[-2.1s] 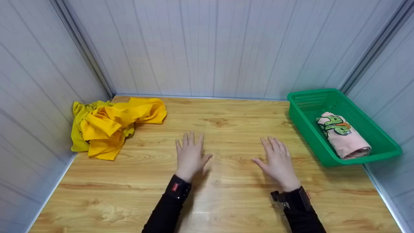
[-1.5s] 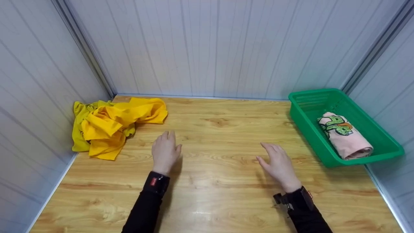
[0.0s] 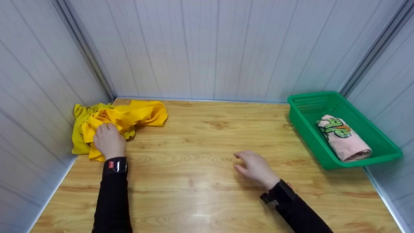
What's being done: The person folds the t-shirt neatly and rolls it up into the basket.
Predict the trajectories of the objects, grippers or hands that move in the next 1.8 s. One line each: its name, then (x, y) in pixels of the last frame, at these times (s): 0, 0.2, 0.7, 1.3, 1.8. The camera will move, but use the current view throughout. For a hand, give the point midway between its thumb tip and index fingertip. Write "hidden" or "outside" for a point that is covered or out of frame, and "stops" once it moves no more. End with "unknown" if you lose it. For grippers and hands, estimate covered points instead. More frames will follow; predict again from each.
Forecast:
plain golden yellow t-shirt: (122, 119) (121, 119) (121, 120) (127, 118) (135, 119)
left hand: (111, 128) (109, 128) (107, 127) (108, 103) (123, 95)
right hand: (232, 159) (229, 156) (225, 147) (220, 139) (220, 136)

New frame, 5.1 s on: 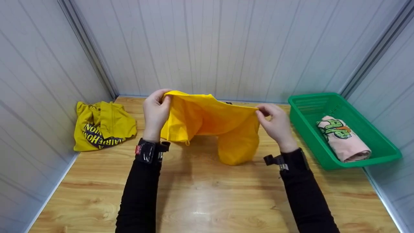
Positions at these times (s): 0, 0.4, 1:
plain golden yellow t-shirt: (213, 121) (223, 116) (226, 118)
right hand: (254, 109) (269, 94) (274, 85)

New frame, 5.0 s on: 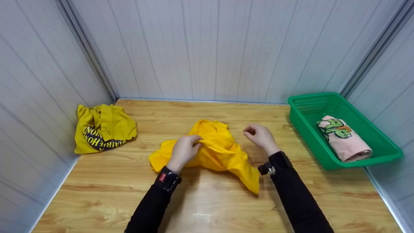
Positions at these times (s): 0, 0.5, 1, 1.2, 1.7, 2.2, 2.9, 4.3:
plain golden yellow t-shirt: (212, 152) (208, 155) (207, 156) (206, 156) (205, 155) (206, 139) (210, 134) (215, 144)
left hand: (201, 141) (184, 136) (180, 135) (178, 135) (175, 135) (170, 126) (167, 116) (170, 126)
right hand: (242, 132) (241, 137) (234, 145) (231, 148) (230, 149) (246, 130) (252, 121) (269, 139)

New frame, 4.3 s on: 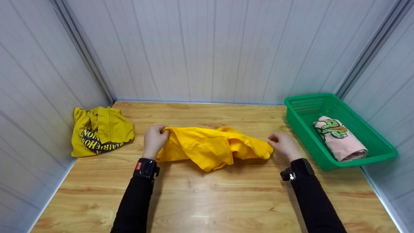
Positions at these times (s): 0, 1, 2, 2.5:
plain golden yellow t-shirt: (213, 146) (212, 149) (217, 136) (224, 129)
left hand: (167, 128) (167, 133) (156, 120) (152, 109)
right hand: (266, 140) (263, 152) (298, 127) (317, 110)

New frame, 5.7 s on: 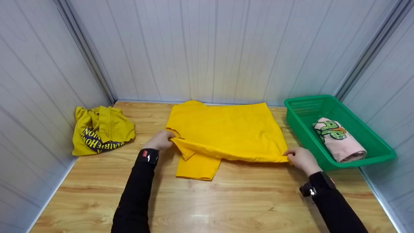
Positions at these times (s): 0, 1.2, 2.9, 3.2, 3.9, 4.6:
right hand: (285, 154) (291, 168) (283, 161) (281, 160) (280, 159) (286, 164)

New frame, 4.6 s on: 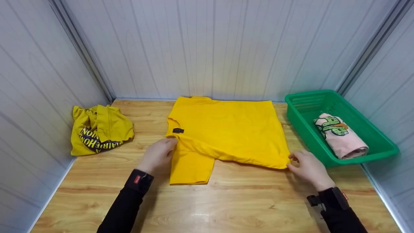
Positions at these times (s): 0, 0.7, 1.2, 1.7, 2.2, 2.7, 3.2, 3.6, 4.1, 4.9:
plain golden yellow t-shirt: (224, 134) (224, 134) (224, 135) (225, 135) (225, 136) (225, 138) (226, 142) stops
left hand: (174, 145) (178, 175) (175, 177) (176, 170) (177, 168) (175, 166) (174, 166) (174, 166) (174, 167) (171, 156)
right hand: (287, 161) (287, 166) (287, 169) (287, 169) (288, 172) (291, 173) (293, 178) (295, 180) (297, 181) (299, 171)

